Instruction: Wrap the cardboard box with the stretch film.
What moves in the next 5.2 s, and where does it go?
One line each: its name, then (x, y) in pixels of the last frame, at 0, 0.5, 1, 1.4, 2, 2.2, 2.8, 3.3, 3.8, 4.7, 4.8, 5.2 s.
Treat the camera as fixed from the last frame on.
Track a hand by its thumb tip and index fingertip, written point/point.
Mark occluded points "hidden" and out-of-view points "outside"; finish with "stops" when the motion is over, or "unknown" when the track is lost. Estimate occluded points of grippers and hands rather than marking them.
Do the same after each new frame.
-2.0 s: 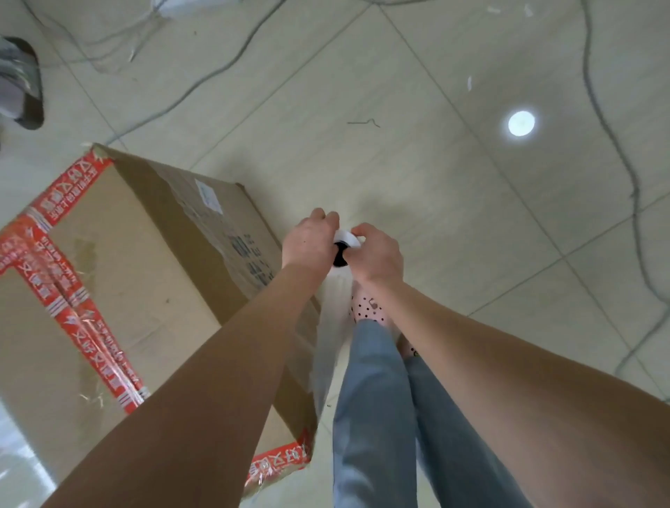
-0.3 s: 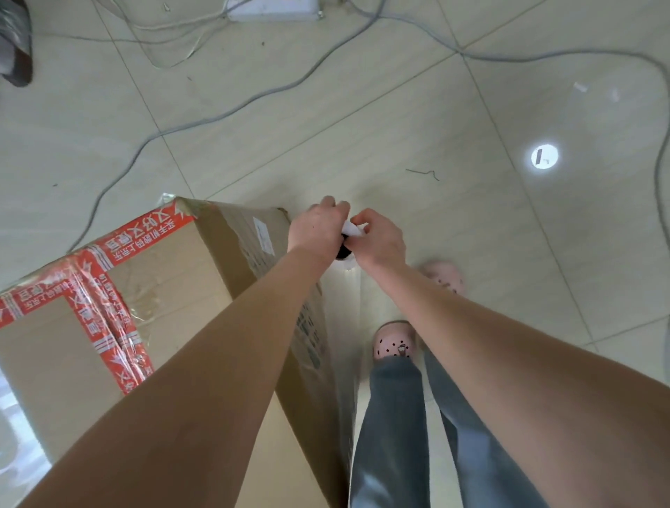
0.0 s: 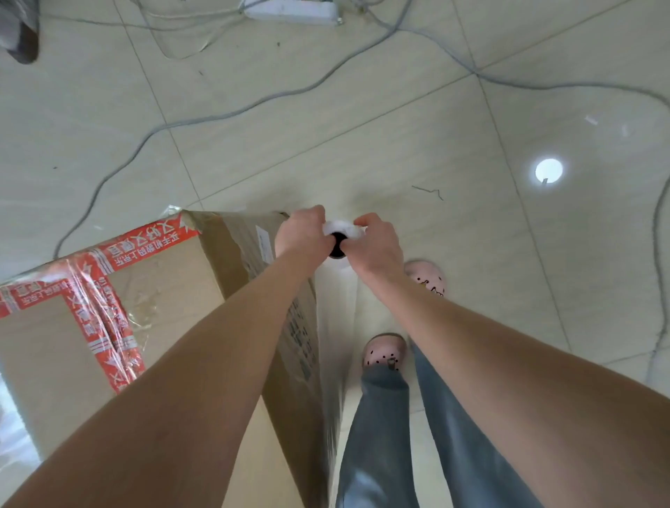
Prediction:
roll of clear stretch film: (338, 245) (314, 216) (287, 172) (272, 182) (214, 173) (205, 173) (180, 176) (154, 161) (142, 155) (106, 158) (96, 160) (67, 187)
left hand: (324, 232)/(319, 228) (306, 205)/(302, 191) (276, 172)/(262, 176) (254, 166)/(266, 156) (202, 173)/(202, 179) (194, 175)/(189, 179) (167, 171)/(168, 164) (148, 165)/(141, 172) (123, 153)/(125, 152) (88, 161)/(86, 159) (80, 166)/(78, 166) (67, 196)/(68, 207)
right hand: (344, 240)/(354, 221) (314, 204)/(317, 190) (291, 175)/(298, 155) (270, 176)/(284, 160) (220, 163)/(216, 158) (206, 163)/(202, 151) (178, 161)/(175, 151) (151, 148)/(154, 145) (134, 143)/(140, 136) (91, 149)/(95, 147) (86, 153)/(91, 146) (59, 173)/(69, 169)

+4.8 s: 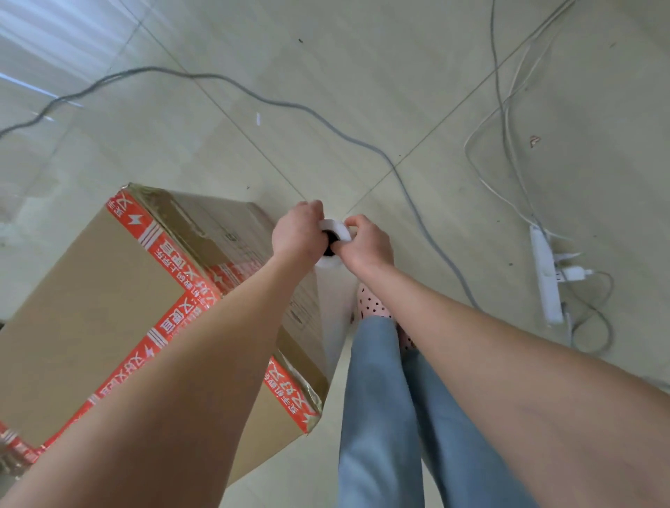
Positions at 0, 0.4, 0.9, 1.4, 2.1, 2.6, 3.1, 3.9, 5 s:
roll of clear stretch film: (331, 243) (292, 214) (272, 196) (257, 179) (219, 146) (223, 149) (163, 132) (124, 132) (84, 150)
left hand: (318, 230)/(317, 221) (282, 215)/(271, 219) (259, 189)/(255, 184) (250, 167)/(251, 156) (211, 151)/(202, 163) (205, 134)/(209, 126) (149, 133)/(143, 137) (116, 138)/(106, 145) (80, 163)/(76, 171)
right hand: (334, 241)/(343, 221) (302, 213)/(310, 204) (272, 192)/(286, 177) (259, 168)/(262, 153) (220, 145)/(233, 138) (222, 142)/(233, 140) (155, 128)/(188, 124) (128, 122)/(133, 113) (80, 138)/(83, 130)

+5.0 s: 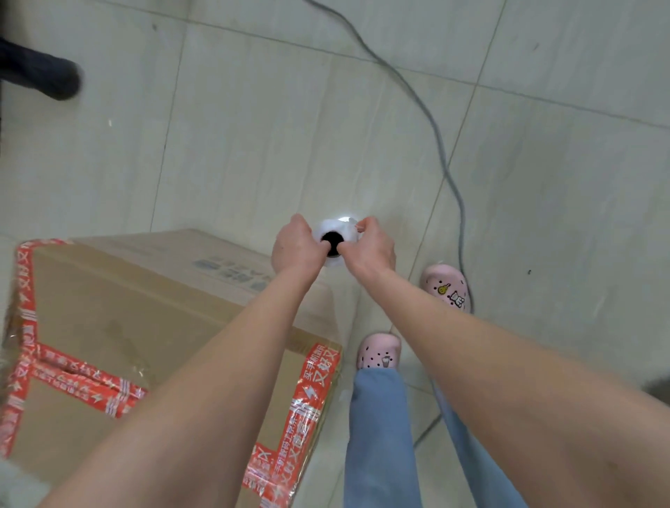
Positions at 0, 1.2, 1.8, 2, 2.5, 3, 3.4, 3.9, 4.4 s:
roll of clear stretch film: (334, 242) (291, 219) (229, 215) (233, 212) (200, 201) (188, 192) (152, 191) (145, 197) (105, 193)
left hand: (318, 242)/(307, 234) (271, 211)/(270, 205) (217, 218)/(208, 217) (214, 205)/(214, 191) (189, 206)/(184, 210) (169, 186)/(170, 183) (142, 200)/(139, 205) (125, 195)/(124, 188) (98, 201)/(90, 211)
right hand: (345, 243)/(353, 230) (293, 211)/(294, 195) (231, 204)/(233, 192) (234, 204)/(236, 193) (199, 195)/(206, 178) (186, 186)/(183, 175) (151, 183)/(155, 170) (143, 192)/(141, 187) (102, 192)/(123, 176)

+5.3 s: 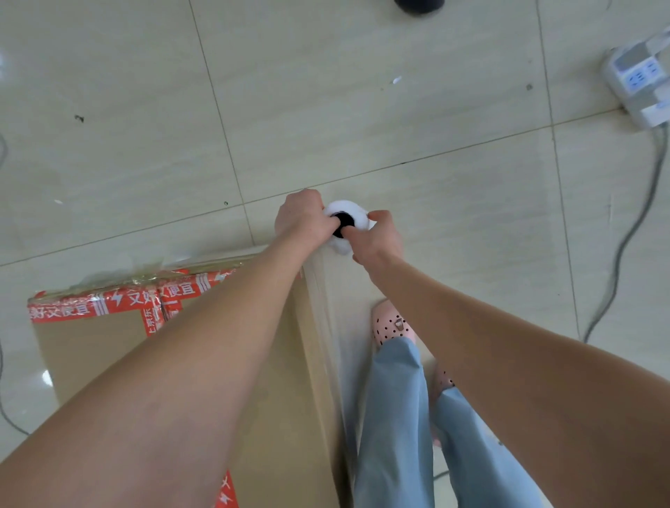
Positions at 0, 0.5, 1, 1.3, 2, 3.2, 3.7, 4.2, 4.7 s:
roll of clear stretch film: (342, 224) (335, 224) (319, 185) (301, 180) (262, 167) (211, 171) (177, 158) (172, 154) (122, 177)
left hand: (328, 220)/(321, 218) (330, 208)/(334, 195) (304, 180)/(294, 183) (288, 178)/(276, 165) (243, 161)/(237, 159) (193, 163)/(190, 157) (167, 164)/(162, 175) (150, 154)/(150, 151) (118, 186)/(117, 199)
right hand: (347, 228)/(366, 216) (340, 223)/(349, 202) (330, 176)/(332, 158) (311, 174)/(311, 159) (265, 158)/(275, 142) (210, 160)/(205, 149) (176, 148)/(185, 134) (156, 146)/(166, 137) (112, 164)/(116, 161)

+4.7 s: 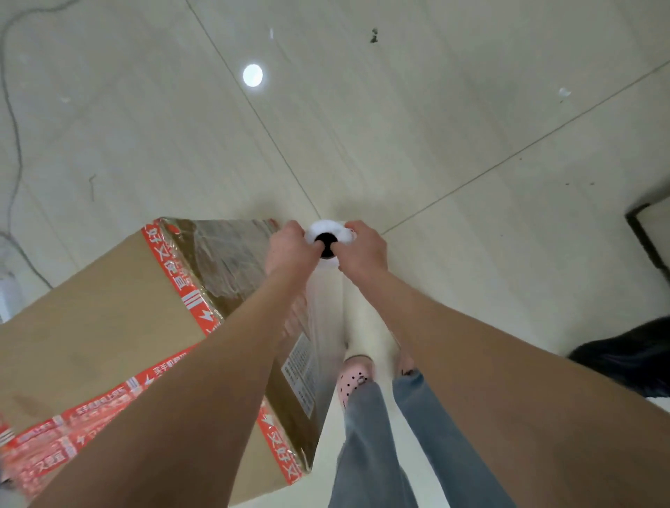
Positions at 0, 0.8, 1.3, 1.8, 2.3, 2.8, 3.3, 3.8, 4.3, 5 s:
roll of clear stretch film: (327, 244) (294, 210) (258, 205) (236, 177) (232, 171) (198, 161) (177, 153) (150, 169) (136, 171) (107, 169)
left hand: (316, 240)/(303, 238) (281, 205)/(268, 208) (250, 195)/(249, 175) (224, 177)/(213, 176) (215, 161)/(214, 157) (185, 155)/(180, 146) (157, 153)/(157, 154) (139, 173)/(135, 179) (118, 171)/(116, 171) (89, 169)/(89, 165)
right hand: (335, 245)/(340, 225) (293, 211)/(310, 192) (254, 197)/(270, 186) (241, 171)/(248, 155) (234, 163)/(239, 149) (197, 151)/(206, 139) (171, 149)/(187, 136) (147, 160)/(152, 152) (131, 159)/(133, 153) (97, 158)/(103, 153)

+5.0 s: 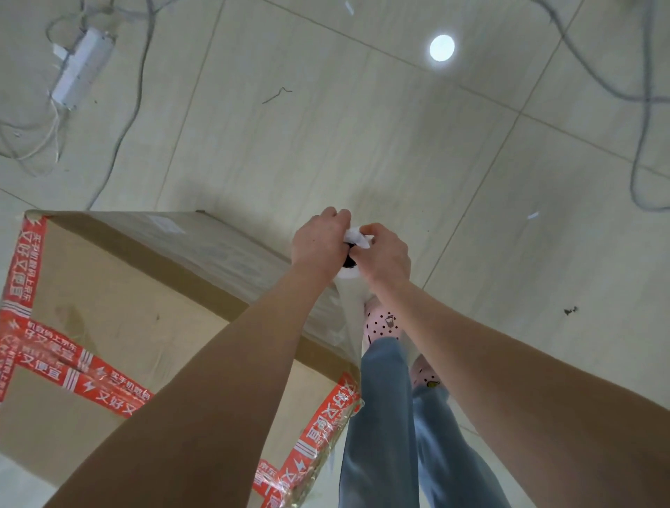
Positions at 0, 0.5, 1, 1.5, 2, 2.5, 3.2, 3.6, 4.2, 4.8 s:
roll of clear stretch film: (351, 255) (326, 219) (315, 204) (289, 178) (250, 169) (215, 179) (177, 166) (170, 169) (128, 167) (101, 154)
left hand: (339, 236)/(340, 224) (320, 219)/(304, 208) (300, 193)/(295, 188) (278, 176)/(268, 164) (234, 168)/(227, 167) (208, 183)/(195, 170) (170, 171)/(164, 183) (150, 162)/(151, 155) (117, 166)/(107, 152) (82, 158)/(83, 156)
right hand: (357, 245)/(360, 228) (335, 213)/(342, 194) (321, 194)/(329, 176) (293, 165)/(291, 151) (248, 162)/(262, 147) (210, 171)/(213, 168) (168, 152)/(173, 138) (163, 158)/(168, 146) (121, 154)/(125, 147) (88, 148)/(112, 134)

